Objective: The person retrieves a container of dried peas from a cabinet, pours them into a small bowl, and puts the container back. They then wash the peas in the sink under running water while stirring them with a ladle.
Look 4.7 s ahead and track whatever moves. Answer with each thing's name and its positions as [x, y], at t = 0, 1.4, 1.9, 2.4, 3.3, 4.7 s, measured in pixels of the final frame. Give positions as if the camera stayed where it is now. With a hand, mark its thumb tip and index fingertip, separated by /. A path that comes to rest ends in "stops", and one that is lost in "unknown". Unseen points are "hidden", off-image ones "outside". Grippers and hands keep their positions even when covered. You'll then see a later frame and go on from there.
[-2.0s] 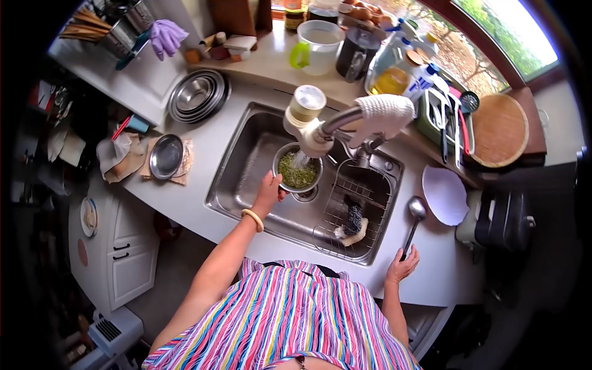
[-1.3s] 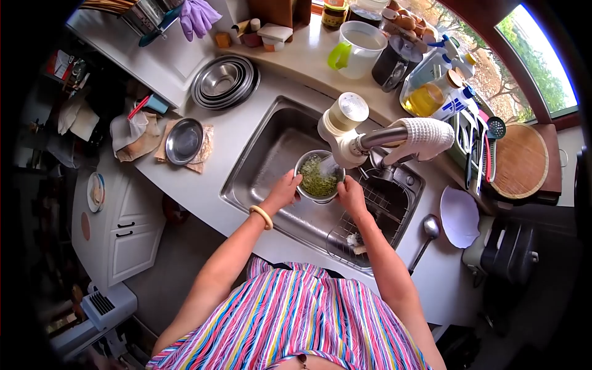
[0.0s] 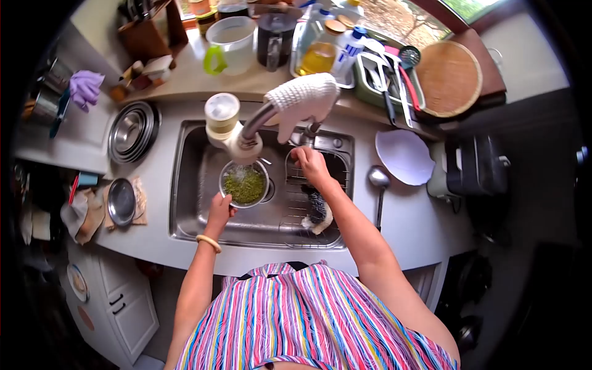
small metal bowl of green peas: [244, 183] [220, 193] [217, 197] [216, 197] [216, 197] [214, 202]
metal ladle with black handle: [380, 194] [247, 216] [241, 207] [232, 204] [239, 197] [228, 205]
chrome faucet lever: [299, 144] [276, 155] stops
left hand: [230, 195]/[234, 198] [211, 208]/[215, 212] [209, 213]/[214, 215] [208, 213]/[213, 214] [208, 214]/[214, 215] [206, 218]/[211, 218]
right hand: [301, 151]/[297, 154] [265, 229]/[263, 226] [266, 235]/[261, 226] [264, 222]/[256, 210] [269, 231]/[264, 215] [263, 223]/[255, 211]

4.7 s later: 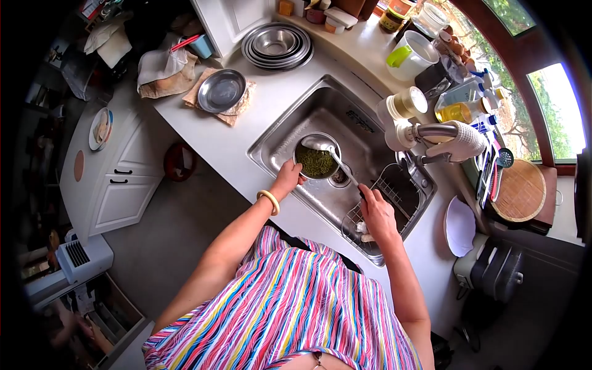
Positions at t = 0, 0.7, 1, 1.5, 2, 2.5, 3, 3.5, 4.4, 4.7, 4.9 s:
small metal bowl of green peas: [317, 156] [316, 156] [315, 155] [316, 153] [315, 153] [311, 152] [299, 143] [298, 143] [300, 139] [303, 137] [305, 137]
metal ladle with black handle: [343, 167] [340, 189] [344, 173] [332, 191] [350, 167] [365, 170] [337, 182] [333, 182] [329, 182] stops
left hand: [300, 163]/[303, 167] [300, 163]/[301, 167] [299, 162]/[302, 165] [301, 161]/[303, 165] [299, 161]/[301, 166] [295, 160]/[297, 164] [285, 152]/[283, 156] [284, 150]/[283, 152] [285, 147]/[280, 133] [287, 143]/[283, 128] [289, 141]/[285, 125]
right hand: [365, 202]/[364, 188] [351, 214]/[344, 212] [353, 215]/[356, 203] [343, 210]/[333, 208] [357, 213]/[359, 198] [370, 216]/[373, 198] [353, 216]/[348, 200] [350, 216]/[344, 200] [350, 216]/[342, 200] [347, 216]/[339, 199] [344, 216]/[338, 199]

